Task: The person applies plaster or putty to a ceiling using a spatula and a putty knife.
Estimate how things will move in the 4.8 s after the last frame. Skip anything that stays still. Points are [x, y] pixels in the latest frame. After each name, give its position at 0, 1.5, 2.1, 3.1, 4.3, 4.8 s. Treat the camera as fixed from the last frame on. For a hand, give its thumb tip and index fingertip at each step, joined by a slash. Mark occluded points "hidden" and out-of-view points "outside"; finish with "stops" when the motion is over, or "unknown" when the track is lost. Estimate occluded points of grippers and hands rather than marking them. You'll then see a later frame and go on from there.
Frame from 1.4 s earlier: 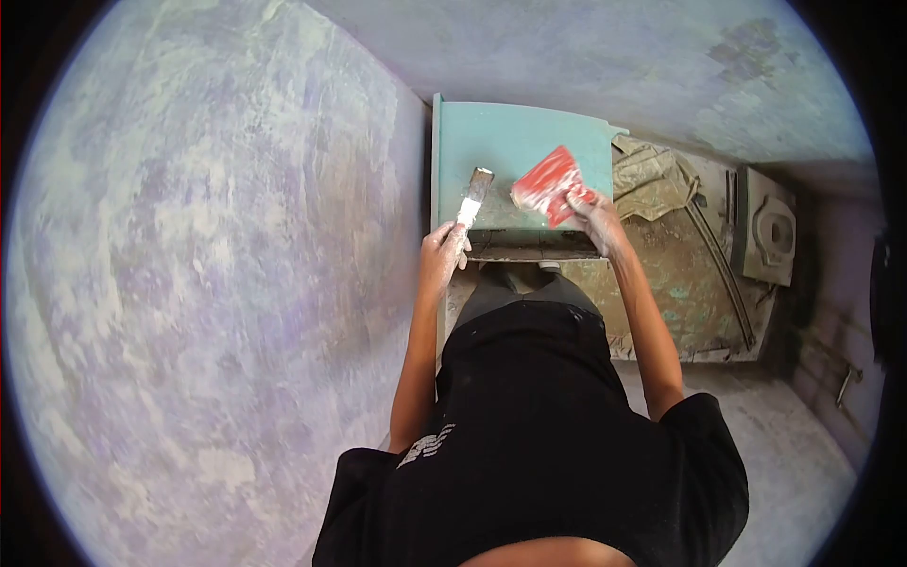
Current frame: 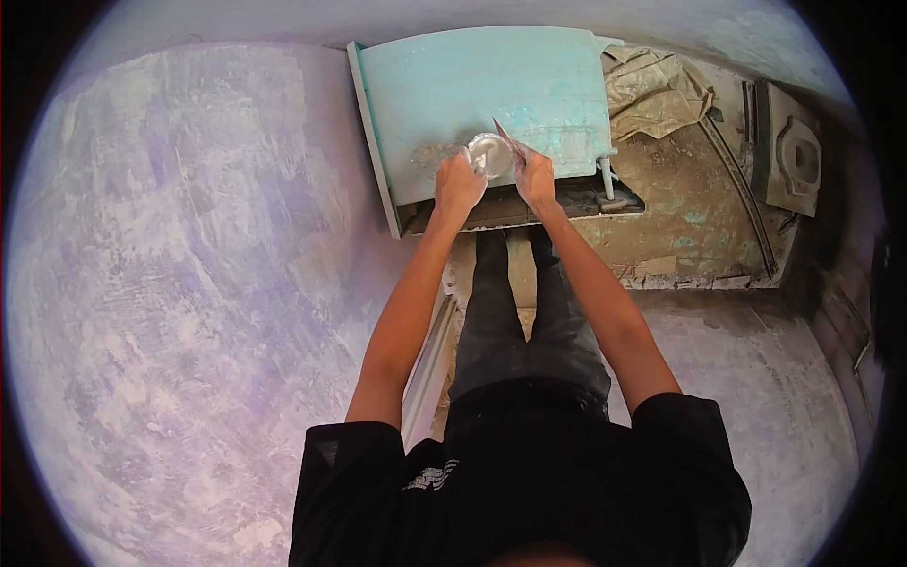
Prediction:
narrow metal putty knife: [475, 162] [461, 171] [391, 275] outside hidden hidden
red plastic spatula: [505, 136] [547, 147] [504, 211] outside hidden hidden
left hand: [480, 167]/[470, 156] [449, 181]/[447, 178] [367, 312]/[360, 294] outside unknown
right hand: [518, 153]/[513, 141] [558, 149]/[554, 141] [545, 208]/[526, 179] outside unknown

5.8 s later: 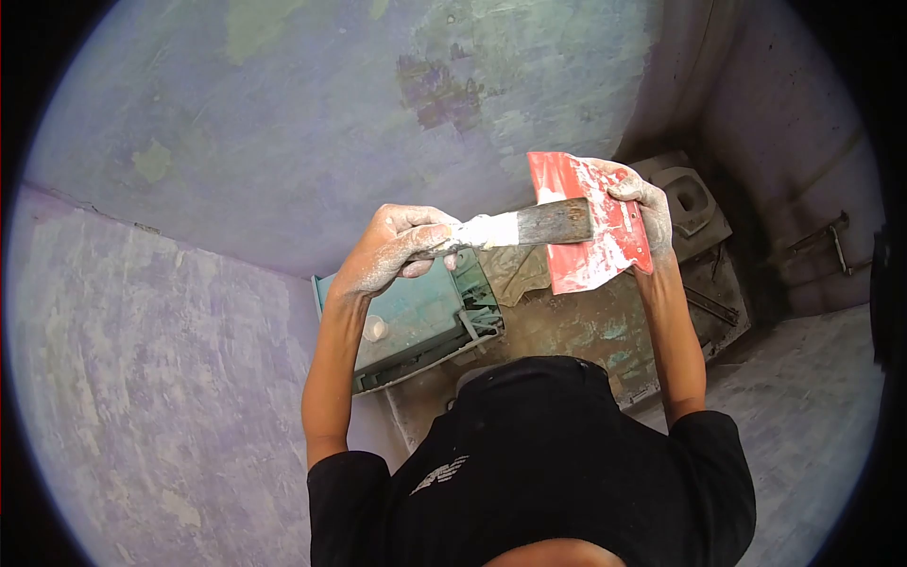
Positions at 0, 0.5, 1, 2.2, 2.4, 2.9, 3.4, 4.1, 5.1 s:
narrow metal putty knife: [499, 230] [436, 238] [426, 241] [406, 173] [409, 169] [399, 181] [399, 179] [395, 189] [389, 192]
red plastic spatula: [592, 227] [619, 171] [542, 128] [421, 29] [412, 7] [441, 36] outside [413, 28] [450, 33]
left hand: [448, 228]/[462, 236] [410, 254]/[423, 257] [421, 261]/[428, 257] [404, 185]/[409, 181] [406, 184]/[411, 180] [398, 194]/[403, 191] [397, 194]/[402, 190] [394, 204]/[399, 200] [389, 207]/[393, 204]
right hand: [620, 188]/[567, 164] [649, 161]/[622, 141] [566, 131]/[557, 127] [429, 18]/[430, 23] outside/[421, 3] [450, 32]/[448, 37] outside [423, 17]/[421, 24] [463, 27]/[457, 33]

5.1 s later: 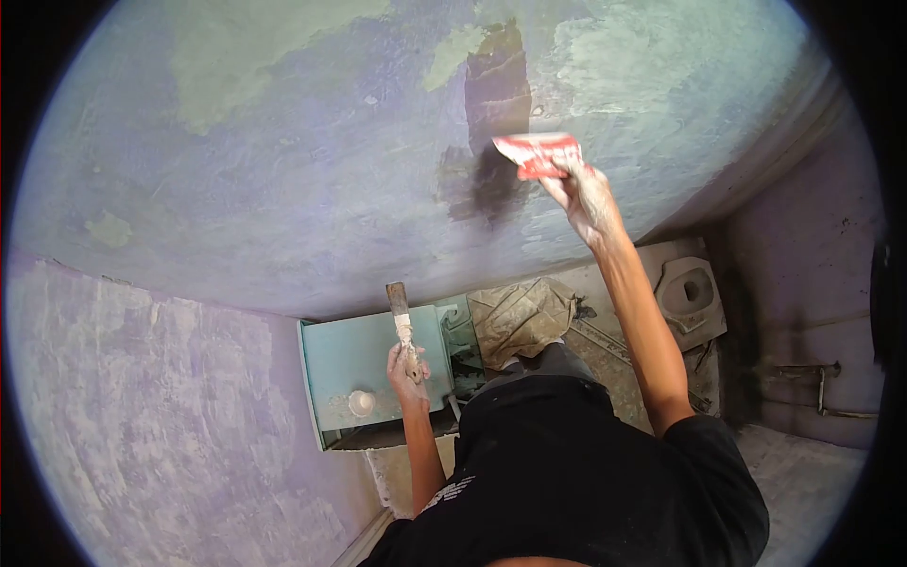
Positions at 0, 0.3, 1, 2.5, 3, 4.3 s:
narrow metal putty knife: [404, 327] [406, 317] [401, 326] [411, 322] [389, 341] [388, 333]
red plastic spatula: [539, 153] [535, 126] [537, 168] [497, 194] [427, 141] [436, 77]
left hand: [402, 350]/[408, 343] [404, 341]/[409, 334] [400, 349]/[404, 342] [406, 347]/[412, 337] [388, 362]/[394, 354] [389, 357]/[393, 349]
right hand: [562, 153]/[547, 153] [549, 116]/[537, 121] [541, 159]/[535, 161] [520, 193]/[508, 192] [444, 122]/[439, 132] [471, 81]/[453, 85]

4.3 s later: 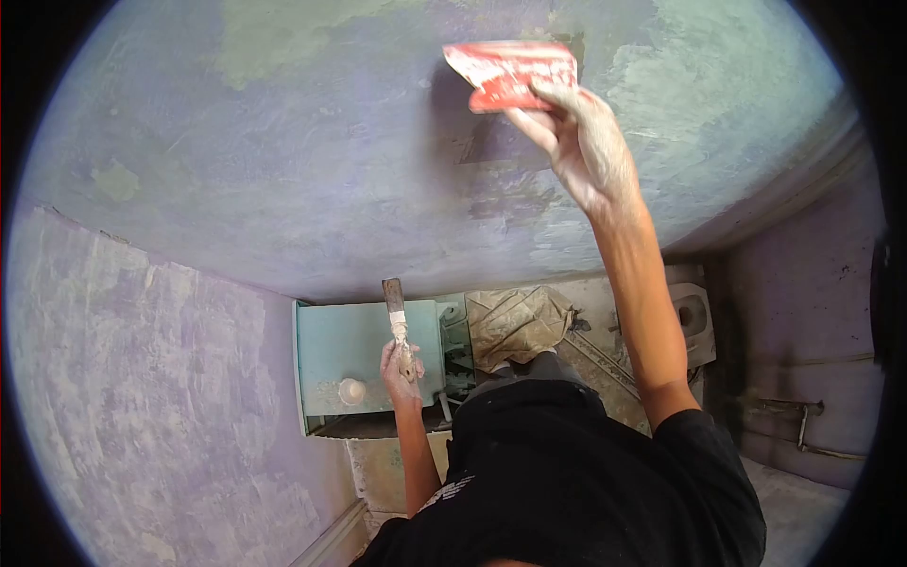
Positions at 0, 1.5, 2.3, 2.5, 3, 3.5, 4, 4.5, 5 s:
narrow metal putty knife: [398, 323] [457, 306] [602, 291] [596, 299] [557, 347] [602, 305] [597, 301] [573, 307] [589, 296]
red plastic spatula: [513, 74] [534, 221] [616, 229] [599, 236] [554, 253] [588, 232] [574, 236] [607, 231] [603, 228]
left hand: [397, 348]/[401, 341] [434, 343]/[440, 333] [610, 295]/[592, 287] [606, 324]/[589, 316] [570, 377]/[558, 369] [609, 334]/[592, 327] [602, 327]/[588, 320] [577, 334]/[569, 327] [589, 326]/[580, 317]
right hand: [549, 86]/[526, 85] [561, 249]/[546, 235] [641, 259]/[623, 237] [624, 256]/[606, 238] [577, 256]/[557, 252] [613, 242]/[596, 221] [608, 252]/[587, 235] [628, 245]/[612, 232] [632, 242]/[606, 223]

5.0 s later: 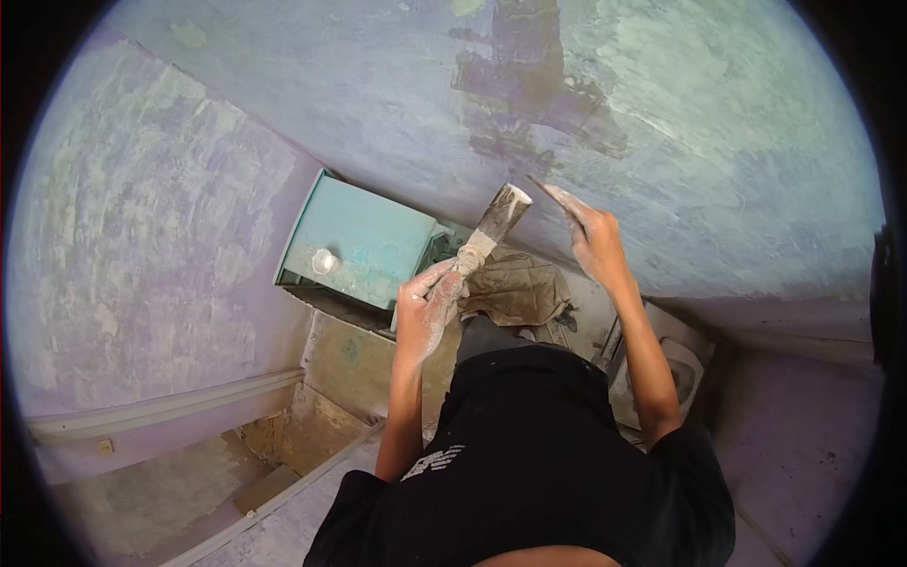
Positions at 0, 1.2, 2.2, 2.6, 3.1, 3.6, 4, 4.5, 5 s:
narrow metal putty knife: [480, 245] [486, 278] [368, 245] [355, 236] [340, 231] [328, 232] [320, 247] stops
red plastic spatula: [548, 194] [544, 235] [410, 248] [402, 233] [411, 239] [428, 208] [468, 142] [477, 95] [472, 137]
left hand: [456, 271]/[465, 263] [459, 300]/[470, 291] [368, 260]/[370, 244] [348, 251]/[349, 235] [330, 245]/[332, 227] [322, 247]/[324, 236] [314, 267]/[315, 258] stops
right hand: [580, 228]/[554, 190] [565, 270]/[556, 241] [437, 256]/[429, 233] [429, 241]/[422, 223] [432, 246]/[432, 224] [440, 223]/[449, 203] [480, 152]/[481, 143] [498, 90]/[496, 92] [485, 141]/[484, 140]

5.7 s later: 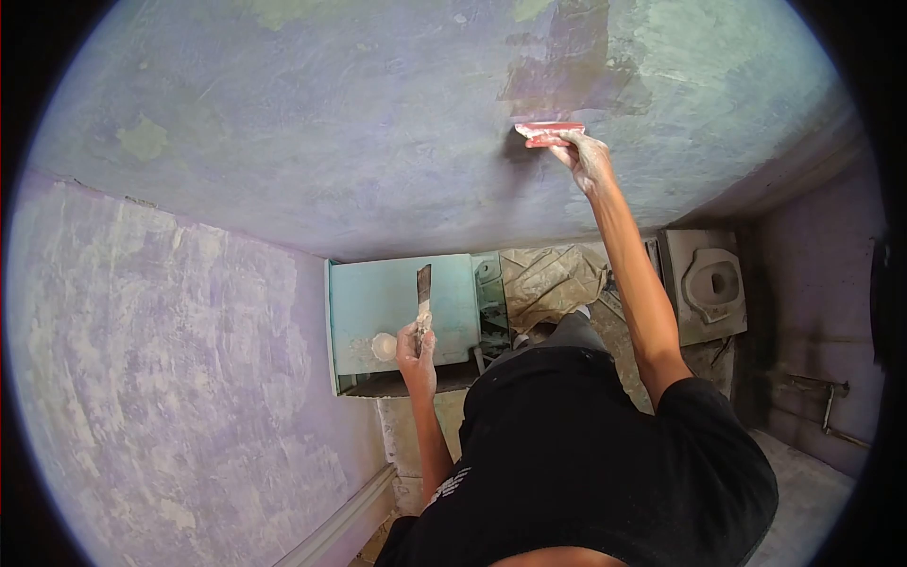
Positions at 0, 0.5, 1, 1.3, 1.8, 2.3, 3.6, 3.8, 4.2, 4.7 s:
narrow metal putty knife: [424, 308] [432, 299] [429, 306] [427, 310] [427, 316] [443, 345] [434, 444] [416, 445] [418, 443] [427, 404]
red plastic spatula: [550, 133] [530, 85] [532, 98] [542, 126] [527, 86] [543, 232] [457, 361] [439, 392] [467, 349] [465, 333]
left hand: [430, 333]/[422, 324] [436, 323]/[429, 315] [436, 331]/[427, 323] [432, 334]/[425, 327] [434, 341]/[427, 332] [445, 370]/[445, 359] [429, 467]/[432, 449] [415, 467]/[421, 450] [412, 464]/[418, 447] [419, 431]/[424, 411]
right hand: [564, 131]/[559, 133] [557, 74]/[555, 77] [553, 89]/[547, 92] [560, 126]/[553, 128] [559, 95]/[544, 97] [578, 241]/[559, 231] [501, 376]/[463, 371] [488, 404]/[448, 400] [489, 363]/[479, 343] [510, 350]/[473, 338]

